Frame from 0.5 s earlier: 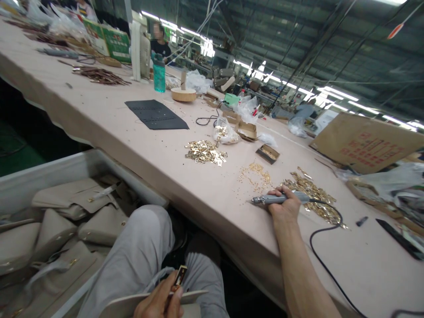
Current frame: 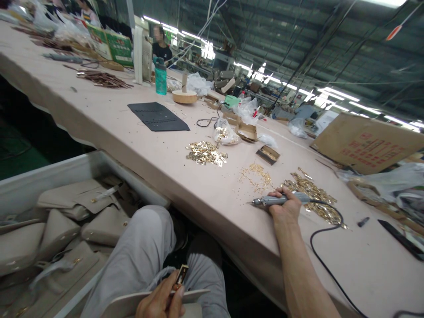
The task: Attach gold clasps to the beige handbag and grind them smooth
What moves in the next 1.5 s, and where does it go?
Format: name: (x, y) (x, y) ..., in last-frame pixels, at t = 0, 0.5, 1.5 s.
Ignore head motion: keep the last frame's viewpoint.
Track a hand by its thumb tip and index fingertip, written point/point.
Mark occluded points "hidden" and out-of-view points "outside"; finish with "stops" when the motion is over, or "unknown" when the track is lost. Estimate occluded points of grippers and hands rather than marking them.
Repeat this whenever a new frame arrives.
gray corded rotary tool: (282, 200) (286, 203) (240, 295)
beige handbag: hidden (154, 311) outside
gold clasp: hidden (183, 272) (178, 282)
right hand: (281, 189)/(286, 191) (287, 193)/(292, 194) (221, 284)/(223, 276)

